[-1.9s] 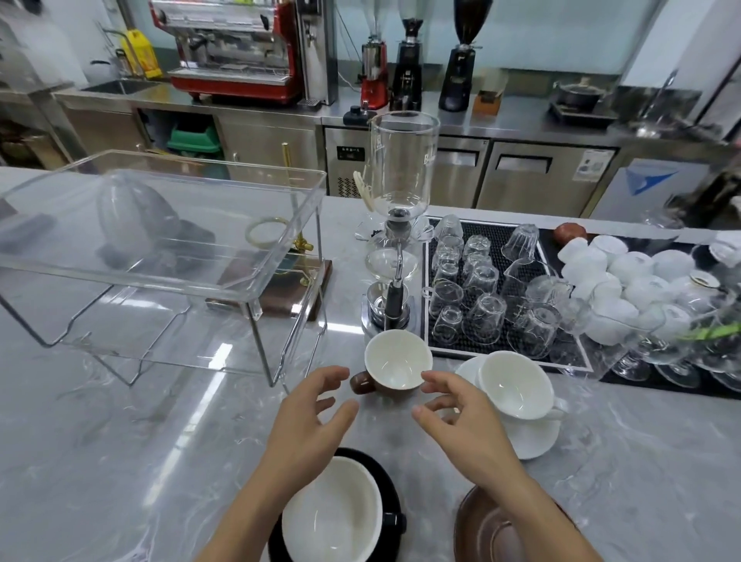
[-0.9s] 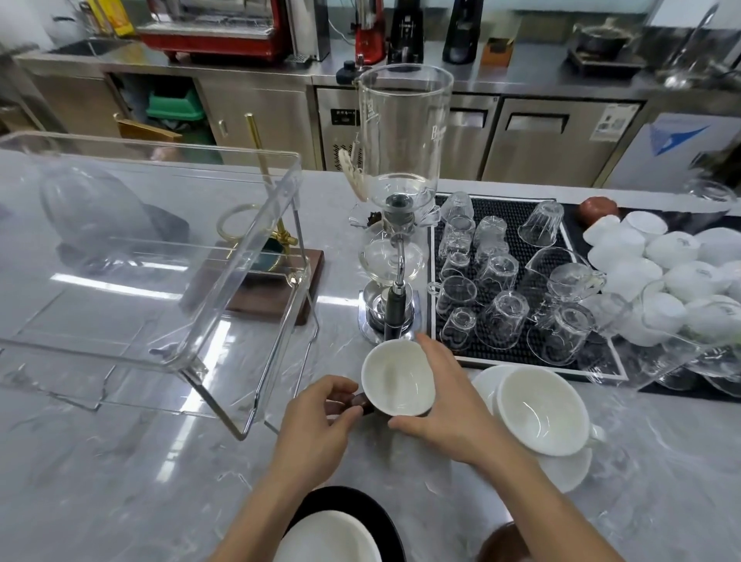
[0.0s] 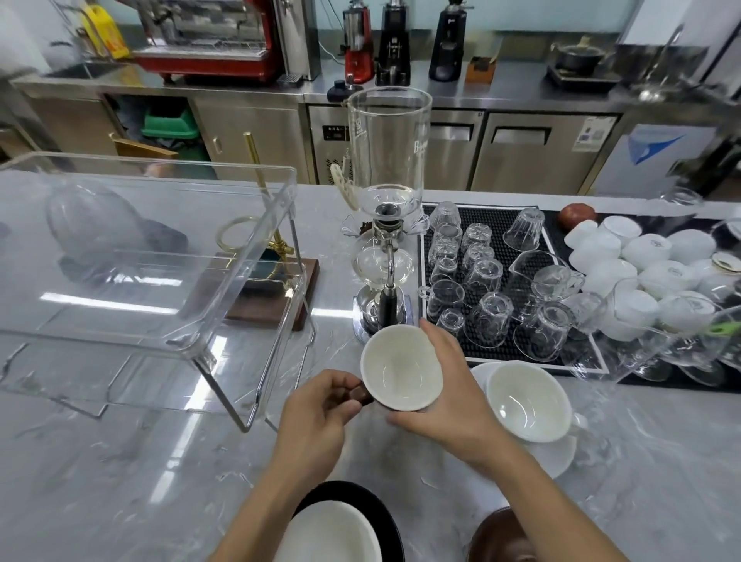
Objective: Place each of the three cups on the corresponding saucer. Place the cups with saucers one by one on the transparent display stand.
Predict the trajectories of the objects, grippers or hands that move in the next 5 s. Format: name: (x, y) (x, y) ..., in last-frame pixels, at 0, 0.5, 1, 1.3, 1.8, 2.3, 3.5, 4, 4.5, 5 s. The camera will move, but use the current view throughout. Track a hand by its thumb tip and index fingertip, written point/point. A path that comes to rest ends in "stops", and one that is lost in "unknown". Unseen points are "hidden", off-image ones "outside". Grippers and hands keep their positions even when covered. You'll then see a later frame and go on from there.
brown cup with white interior: (401, 369) (440, 415) (536, 518) outside outside outside outside outside outside outside
brown saucer: (505, 540) (505, 540) (505, 540) (505, 540) (505, 540) (505, 540) (505, 540) (505, 540) (505, 557) (502, 550)
left hand: (347, 409)/(360, 391) (363, 455)/(381, 440) (434, 544)/(466, 534) outside outside outside outside outside outside outside
right hand: (385, 414)/(415, 319) (435, 491)/(464, 359) outside/(553, 452) outside/(589, 512) outside/(563, 523) outside/(574, 537) outside/(573, 524) outside/(597, 551) outside outside

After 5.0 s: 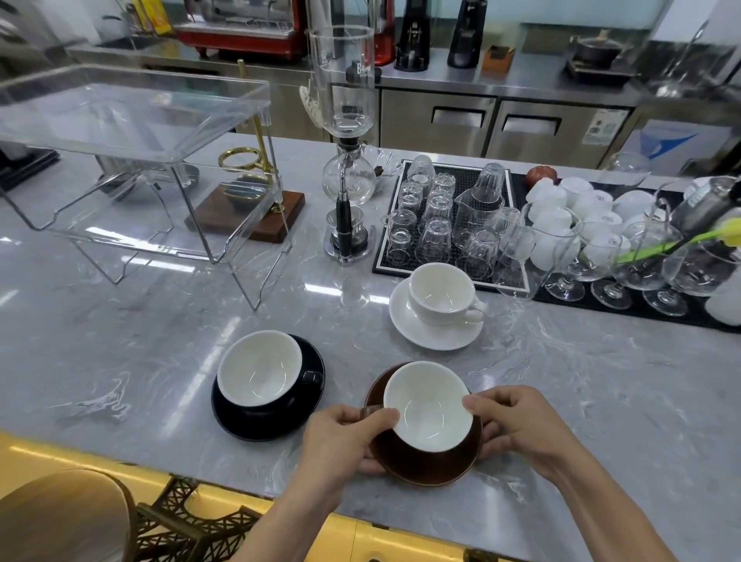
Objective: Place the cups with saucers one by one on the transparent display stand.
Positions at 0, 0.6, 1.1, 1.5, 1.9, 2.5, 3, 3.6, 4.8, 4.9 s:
brown cup with white interior: (427, 408) (427, 365) (352, 252) (215, 161) (12, 61) outside (37, 27) (69, 54) (52, 54) (52, 54)
brown saucer: (424, 429) (417, 359) (334, 209) (175, 91) outside outside (27, 57) (53, 77) (46, 78) (46, 78)
left hand: (397, 420)/(375, 424) (390, 387)/(361, 365) (289, 286)/(258, 236) (139, 207)/(102, 149) outside outside outside (30, 49)/(2, 60) outside outside
right hand: (459, 403)/(464, 412) (473, 365)/(474, 338) (409, 263)/(416, 209) (279, 175)/(292, 97) (120, 85)/(111, 7) outside/(77, 4) (75, 20)/(134, 63) (107, 48)/(155, 90) (108, 4)/(146, 38) outside/(146, 31)

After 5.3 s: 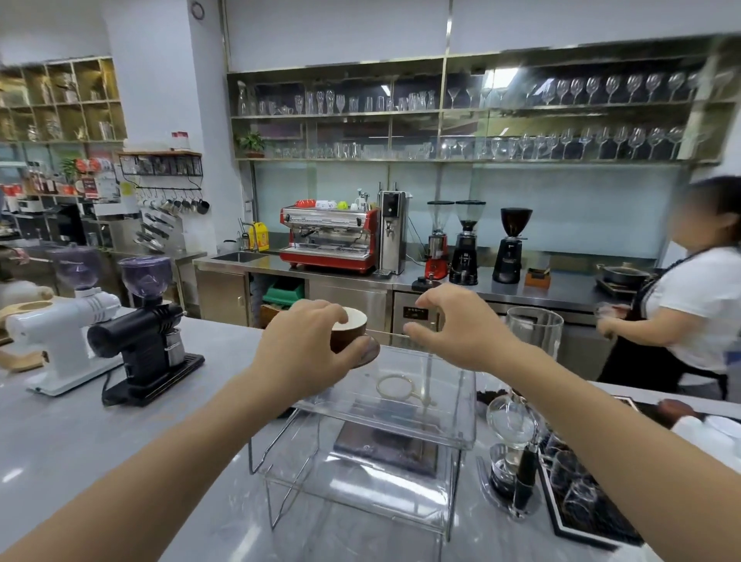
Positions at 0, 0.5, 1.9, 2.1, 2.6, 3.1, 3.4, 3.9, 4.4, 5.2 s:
black cup with white interior: outside outside outside outside outside outside outside (451, 377) (417, 350) (414, 364)
black saucer: outside outside outside outside outside outside outside (446, 380) (415, 376) (414, 391)
left hand: (370, 335)/(344, 323) (453, 423)/(432, 382) outside outside outside outside outside (408, 377)/(378, 372) (389, 348)/(357, 353) (389, 348)/(359, 364)
right hand: (402, 323)/(414, 304) (479, 406)/(481, 370) outside outside outside outside outside (501, 367)/(515, 341) (448, 344)/(469, 325) (447, 347)/(472, 356)

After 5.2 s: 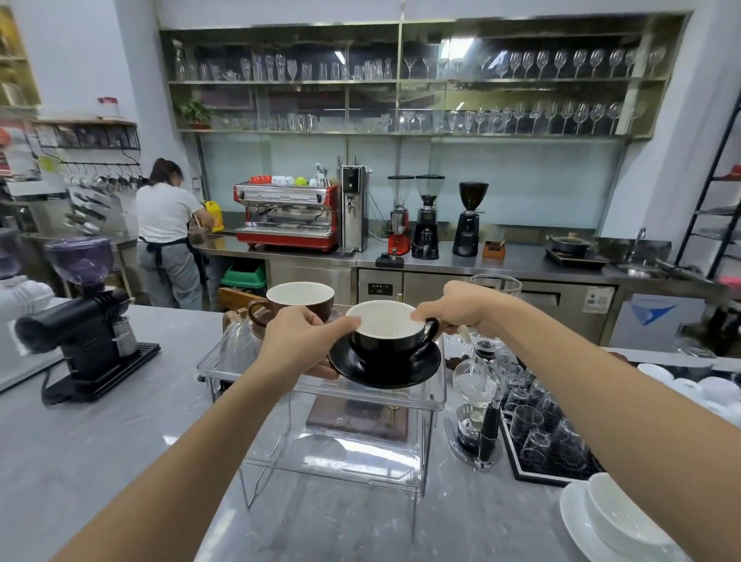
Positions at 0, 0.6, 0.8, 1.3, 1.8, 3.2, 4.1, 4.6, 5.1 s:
white cup: (623, 516) (623, 516) (623, 516) (623, 516) (623, 516) (623, 516) (625, 513) (621, 516) (578, 555)
white saucer: (604, 532) (604, 532) (604, 532) (604, 532) (604, 532) (604, 532) (626, 543) (622, 544) outside
left hand: (358, 319)/(329, 337) (359, 312)/(327, 336) (363, 305)/(329, 312) (464, 300)/(433, 250) (604, 358)/(566, 303) (600, 502)/(561, 473) (600, 515)/(577, 519) (603, 525)/(572, 527) outside
right hand: (416, 315)/(440, 322) (405, 317)/(441, 323) (406, 299)/(427, 295) (469, 296)/(499, 235) (617, 358)/(650, 300) (655, 516)/(659, 480) (651, 519)/(650, 527) (646, 521)/(646, 524) (610, 559)/(598, 542)

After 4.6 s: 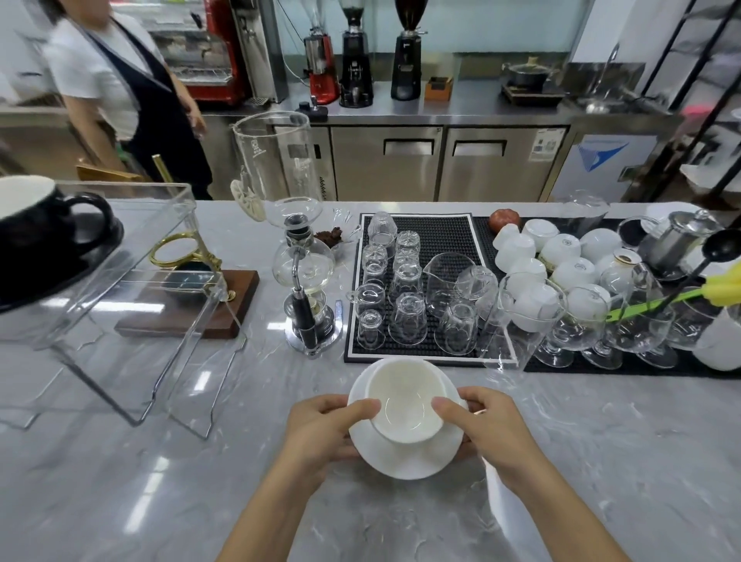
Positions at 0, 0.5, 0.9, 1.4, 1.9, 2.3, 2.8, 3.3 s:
white cup: (406, 401) (326, 455) (228, 523) outside outside outside (24, 313) (31, 315)
white saucer: (405, 424) (330, 470) (236, 539) outside outside outside (23, 343) (35, 345)
left hand: (380, 414)/(363, 412) (290, 485)/(279, 465) outside/(177, 544) outside outside outside outside outside
right hand: (431, 402)/(439, 401) (353, 459)/(365, 434) (256, 524)/(278, 488) outside/(96, 538) outside (22, 333)/(49, 346) (81, 309)/(71, 311) (61, 310)/(96, 297)

